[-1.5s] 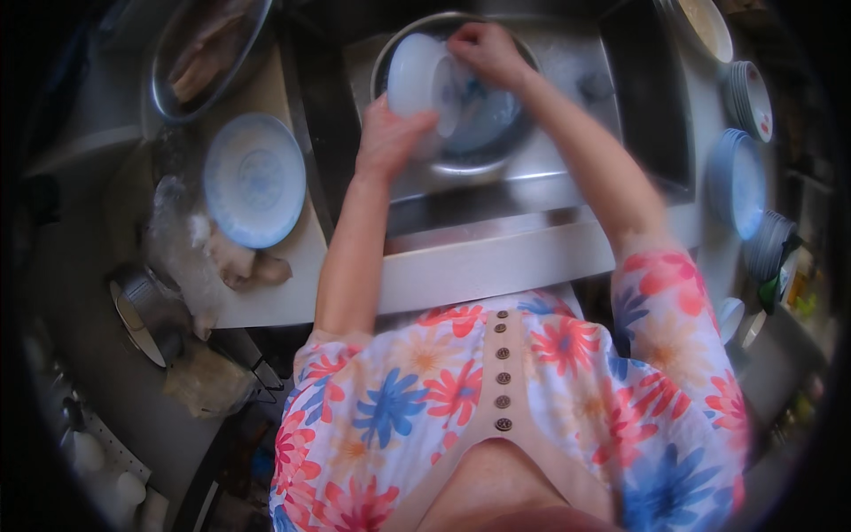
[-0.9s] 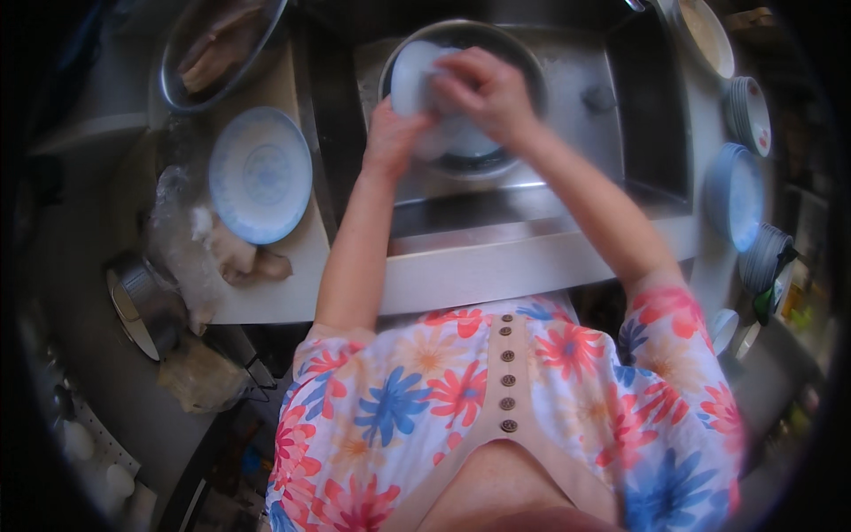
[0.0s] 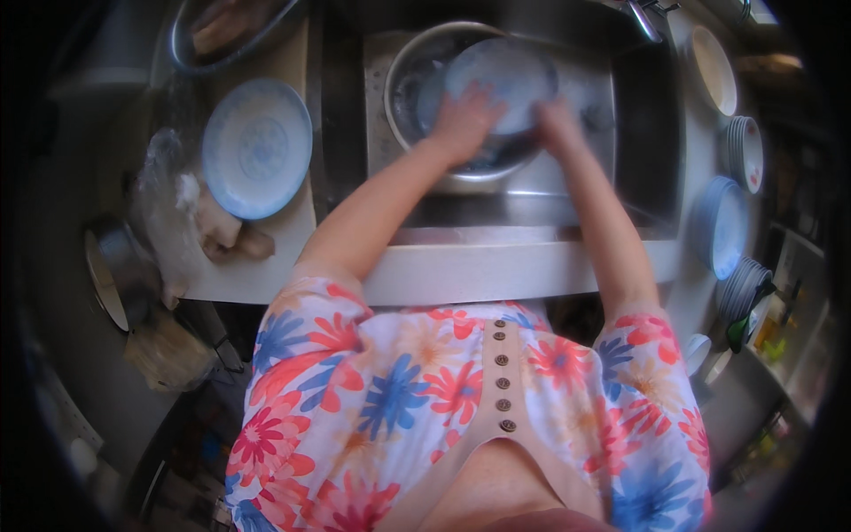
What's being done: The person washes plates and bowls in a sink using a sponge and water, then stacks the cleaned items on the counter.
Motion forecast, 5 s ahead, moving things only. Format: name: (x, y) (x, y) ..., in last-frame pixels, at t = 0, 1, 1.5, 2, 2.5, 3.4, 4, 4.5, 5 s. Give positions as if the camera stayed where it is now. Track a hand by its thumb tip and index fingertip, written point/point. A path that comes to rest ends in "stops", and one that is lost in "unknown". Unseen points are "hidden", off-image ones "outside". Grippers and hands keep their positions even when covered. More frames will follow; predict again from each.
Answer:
blue-and-white plate: (500, 85) (531, 87) (690, 136) (731, 234) (722, 226) (731, 229) stops
blue-and-white plate: hidden hidden hidden hidden hidden (462, 99) (449, 100) (452, 115) (454, 114)
blue-and-white dishcloth: hidden (492, 103) (471, 141) (471, 141) (471, 141) (491, 106) (487, 111) (465, 95) (455, 86)
left hand: (481, 128)/(505, 106) (496, 81)/(480, 68) (463, 124)/(455, 94) (421, 88)/(415, 88) (418, 95)/(413, 90) (431, 86)/(433, 92) (417, 69)/(424, 77) (421, 79)/(422, 88) (423, 79)/(425, 88)
right hand: (533, 104)/(532, 91) (577, 102)/(575, 77) (715, 192)/(724, 178) (737, 268)/(736, 258) (726, 260)/(716, 278) (450, 86)/(460, 69) (474, 93)/(484, 85) (445, 95)/(448, 91) (455, 93)/(458, 82)

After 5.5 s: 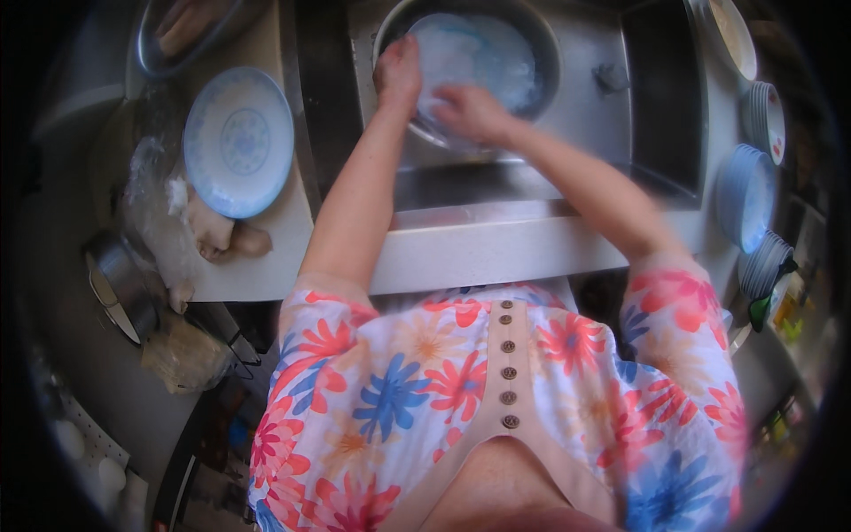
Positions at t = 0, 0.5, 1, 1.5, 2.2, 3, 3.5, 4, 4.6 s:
blue-and-white plate: (452, 73) (452, 81) (435, 68) (436, 37) (550, 28) (545, 49) (511, 41) (408, 61) (428, 64)
blue-and-white dishcloth: (459, 90) (441, 30) (470, 23) (493, 73) (486, 66) (479, 60) hidden hidden (465, 57)
left hand: (408, 39)/(411, 45) (409, 38)/(417, 44) (397, 46)/(402, 32) (397, 5)/outside (477, 111)/(479, 85) (464, 63)/(458, 51) (464, 80)/(494, 54) (418, 70)/(403, 52) (438, 75)/(428, 64)
right hand: (446, 98)/(443, 91) (422, 61)/(419, 54) (482, 11)/outside (476, 51)/(472, 54) (584, 48)/(578, 44) (584, 79)/(578, 72) (566, 52)/(554, 55) (467, 106)/(457, 80) (445, 19)/(447, 12)

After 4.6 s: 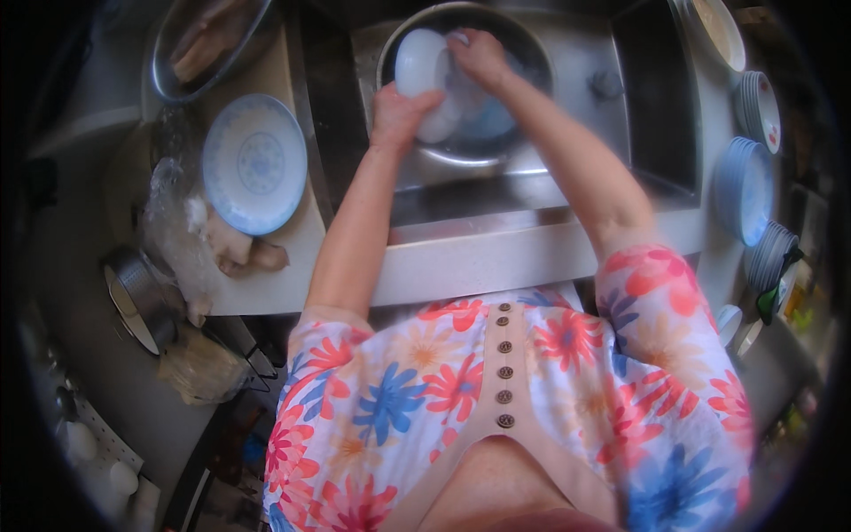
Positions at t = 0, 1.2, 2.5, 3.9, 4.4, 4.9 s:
blue-and-white plate: (428, 85) (423, 90) (461, 54) (575, 75) (770, 203) (754, 201)
blue-and-white dishcloth: (461, 77) (455, 98) (486, 101) stops
left hand: (438, 95)/(429, 85) (396, 73)/(409, 70) (460, 99)/(471, 71) (441, 104)/(445, 89) (442, 86)/(435, 73) (433, 100)/(435, 89)
right hand: (442, 40)/(443, 34) (472, 114)/(465, 104) (500, 49)/(497, 60) (622, 108)/(626, 78) (773, 241)/(775, 227) (762, 232)/(756, 229)

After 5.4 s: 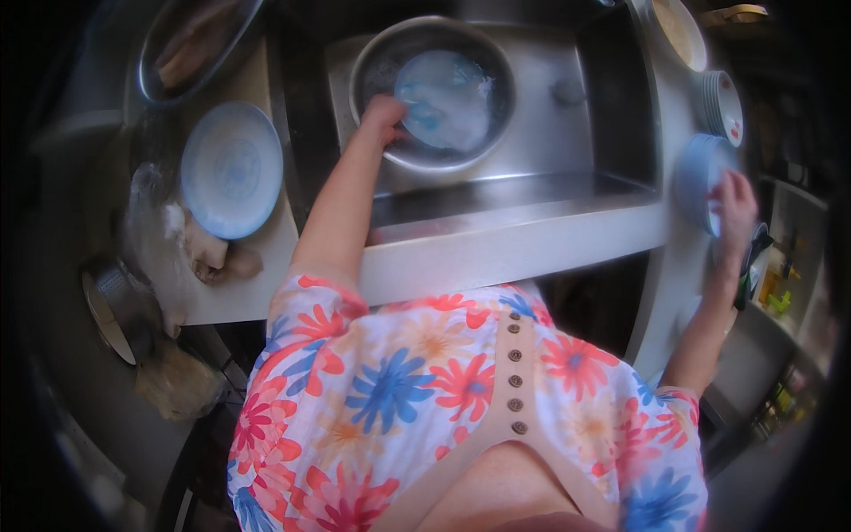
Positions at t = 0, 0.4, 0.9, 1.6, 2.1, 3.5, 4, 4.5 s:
blue-and-white plate: (443, 100) (431, 96) (418, 93) (426, 114) (407, 89) (441, 113) (409, 100) (408, 97)
blue-and-white dishcloth: (455, 106) (451, 83) (412, 106) (389, 63) (450, 106) (420, 61) (447, 85) (416, 123)
left hand: (408, 111)/(410, 100) (401, 81)/(401, 89) (380, 76)/(385, 75) (391, 86)/(397, 71) (369, 72)/(369, 49) (401, 118)/(401, 92) (378, 109)/(370, 86) (383, 90)/(372, 71)
right hand: (719, 176)/(714, 173) (442, 108)/(442, 85) (412, 115)/(402, 104) (405, 77)/(388, 58) (441, 81)/(441, 87) (424, 69)/(424, 54) (447, 87)/(459, 73) (432, 135)/(418, 121)

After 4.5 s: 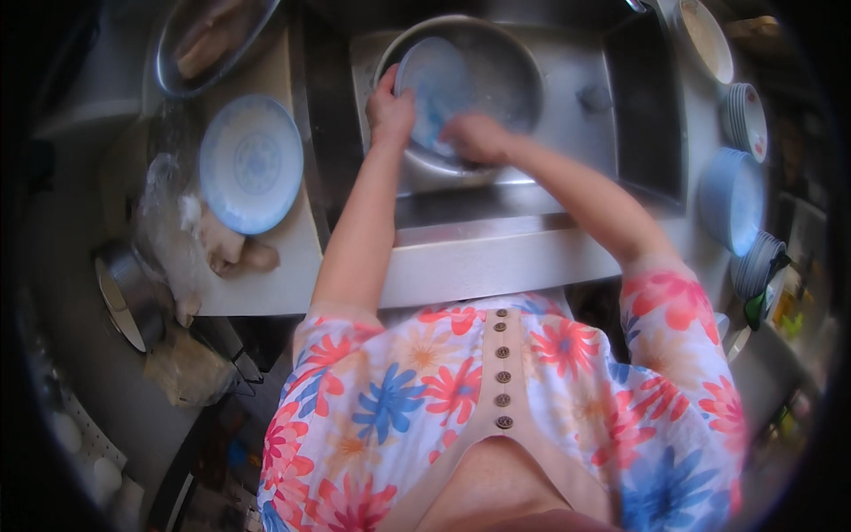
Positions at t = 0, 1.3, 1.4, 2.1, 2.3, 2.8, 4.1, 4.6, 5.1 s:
blue-and-white plate: (433, 96) (745, 208) stops
blue-and-white plate: (251, 164) (251, 164) (251, 164) (251, 164) (252, 163) (342, 138) (435, 97) (440, 96) (442, 93)
blue-and-white dishcloth: (441, 122) (474, 109) (474, 109) (474, 109) (475, 102) (465, 84) (469, 81) (471, 72) (473, 84)
left hand: (408, 87)/(397, 67) (198, 194)/(197, 179) (197, 200)/(195, 185) (264, 237)/(284, 246) (257, 214)/(264, 210) (310, 195)/(308, 162) (402, 84)/(401, 81) (409, 94)/(405, 75) (406, 95)/(399, 72)
right hand: (458, 135)/(443, 121) (758, 242)/(746, 238) (758, 242)/(746, 239) (640, 138)/(634, 140) (478, 108)/(480, 77) (479, 122)/(468, 103) (419, 64)/(422, 56) (432, 71)/(435, 64) (425, 75)/(425, 68)

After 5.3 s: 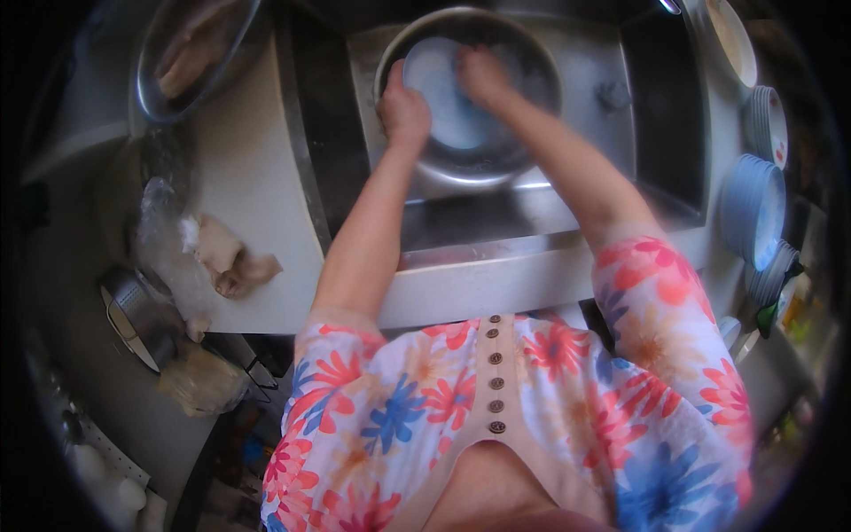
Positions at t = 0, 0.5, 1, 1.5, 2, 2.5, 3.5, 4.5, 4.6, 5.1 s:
blue-and-white plate: (449, 93) (444, 89) (452, 94) (454, 99) (459, 107) (441, 84) (442, 75) (445, 94) stops
blue-and-white dishcloth: (479, 80) (488, 109) (513, 90) (477, 105) (464, 49) (478, 100) (485, 90) (427, 107) (439, 134) (465, 74)
left hand: (407, 89)/(402, 60) (405, 85)/(401, 60) (413, 72)/(403, 62) (419, 80)/(414, 66) (420, 93)/(423, 69) (400, 81)/(388, 58) (400, 55)/(397, 54) (396, 72)/(402, 71) (407, 74)/(409, 74) (402, 70)/(405, 67)
right hand: (464, 65)/(462, 60) (425, 107)/(427, 101) (464, 77)/(465, 59) (482, 146)/(471, 140) (429, 70)/(404, 50) (476, 88)/(470, 94) (482, 84)/(488, 83) (426, 122)/(421, 104) (451, 147)/(439, 131) (436, 75)/(438, 60)

